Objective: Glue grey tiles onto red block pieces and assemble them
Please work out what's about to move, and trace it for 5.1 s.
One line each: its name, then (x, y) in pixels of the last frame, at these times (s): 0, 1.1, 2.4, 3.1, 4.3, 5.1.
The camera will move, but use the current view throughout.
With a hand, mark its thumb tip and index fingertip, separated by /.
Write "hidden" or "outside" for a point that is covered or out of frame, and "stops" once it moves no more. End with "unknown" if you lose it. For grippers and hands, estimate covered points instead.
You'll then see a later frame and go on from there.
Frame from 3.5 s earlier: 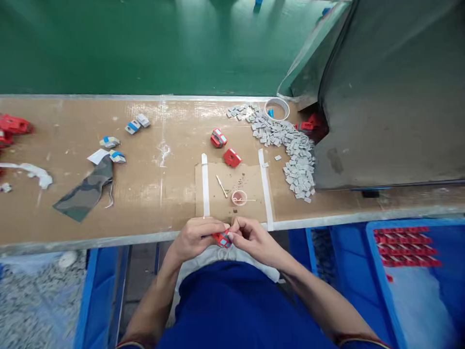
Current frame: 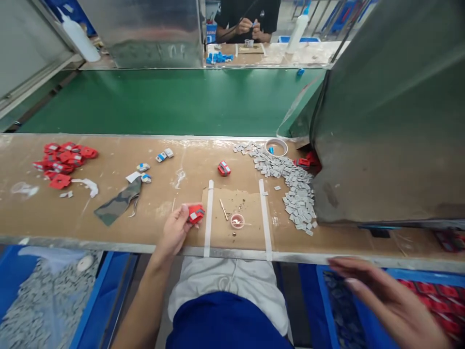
red block piece: (195, 214) (206, 239) (222, 240) (221, 238) (218, 241) (220, 251)
thin glue applicator stick: (244, 224) (241, 217) (232, 236) (242, 222) stops
small grey tile: hidden hidden hidden hidden (270, 201) (225, 248)
left hand: (190, 204)/(200, 208) (213, 248)/(210, 227) (223, 242)/(225, 238) (221, 242)/(222, 235) (218, 245)/(222, 227) (221, 254)/(225, 239)
right hand: (345, 279)/(334, 264) (243, 217)/(244, 224) (235, 237)/(237, 246) (241, 224)/(241, 224) (276, 211)/(270, 211) (224, 246)/(226, 249)

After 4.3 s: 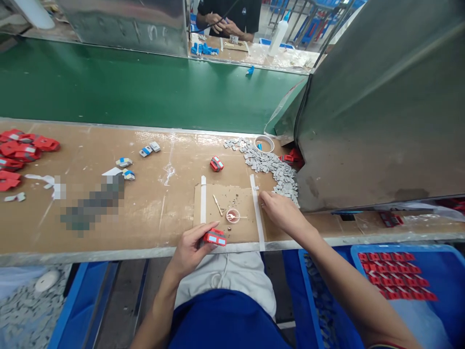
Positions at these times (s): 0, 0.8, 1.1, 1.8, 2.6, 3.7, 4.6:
red block piece: (215, 238) (218, 248) (218, 249) (219, 248) (220, 255) (228, 246) (287, 260)
small grey tile: (260, 195) (224, 244) (223, 244) (224, 247) (225, 252) (228, 245) (291, 259)
left hand: (215, 242)/(218, 223) (219, 250)/(222, 235) (220, 251)/(224, 238) (221, 248)/(224, 240) (219, 253)/(228, 249) (222, 248)/(224, 248) (233, 204)/(245, 197)
right hand: (266, 204)/(260, 205) (224, 242)/(225, 244) (225, 242)/(231, 252) (228, 244)/(227, 254) (224, 250)/(225, 253) (228, 252)/(223, 246) (302, 262)/(299, 274)

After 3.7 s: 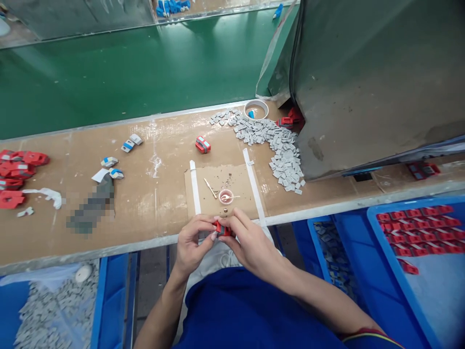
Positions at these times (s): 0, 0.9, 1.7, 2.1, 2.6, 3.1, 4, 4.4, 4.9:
red block piece: (224, 229) (285, 236) (391, 191) (377, 185) (380, 188) (406, 173) stops
red block piece: (203, 145) (203, 145) (147, 182) (169, 193) (172, 199) (176, 204) (206, 216) (205, 216) (210, 218)
small grey tile: (222, 229) (288, 235) hidden hidden hidden hidden hidden hidden hidden
left hand: (215, 232)/(217, 232) (220, 186)/(233, 176) (150, 184)/(144, 170) (167, 190)/(168, 190) unknown
right hand: (222, 235)/(216, 231) (299, 237)/(297, 249) (415, 184)/(407, 184) (394, 179)/(382, 180) (371, 188)/(382, 181) (423, 187)/(411, 181) (236, 195)/(229, 197) (234, 194)/(236, 202) (241, 199)/(244, 207)

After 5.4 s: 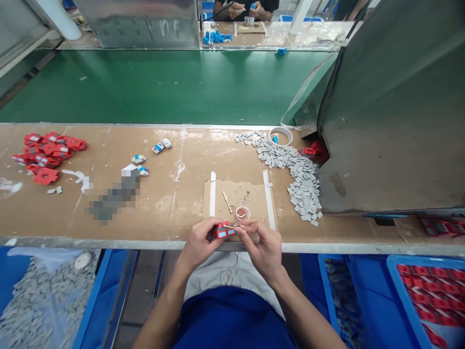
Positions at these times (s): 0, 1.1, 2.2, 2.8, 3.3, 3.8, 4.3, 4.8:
red block piece: (225, 231) (223, 230) (222, 232) (224, 241) (224, 241) (225, 241) (228, 253) (228, 249)
thin glue applicator stick: (233, 227) (249, 214) stops
small grey tile: hidden hidden (286, 190) (230, 236) (228, 237) (231, 239) (233, 250) (231, 245)
left hand: (225, 234)/(227, 226) (225, 233)/(226, 227) (223, 234)/(226, 221) (224, 243)/(226, 231) (226, 244)/(229, 236) (227, 242)/(230, 238) (225, 248)/(234, 248) (225, 250)/(229, 245)
right hand: (238, 227)/(240, 236) (251, 215)/(247, 217) (284, 190)/(283, 192) (230, 234)/(228, 239) (232, 235)/(234, 246) (233, 239)/(231, 247) (227, 249)/(236, 258) (233, 253)/(231, 244)

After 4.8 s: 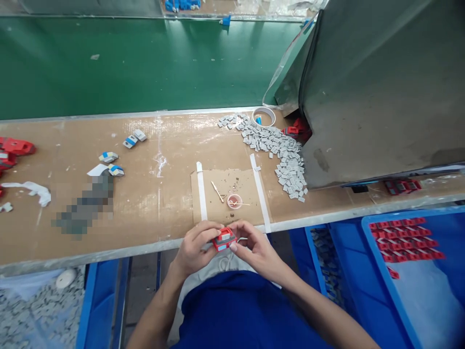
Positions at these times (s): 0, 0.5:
red block piece: (224, 239) (236, 234)
small grey tile: (226, 236) (236, 234)

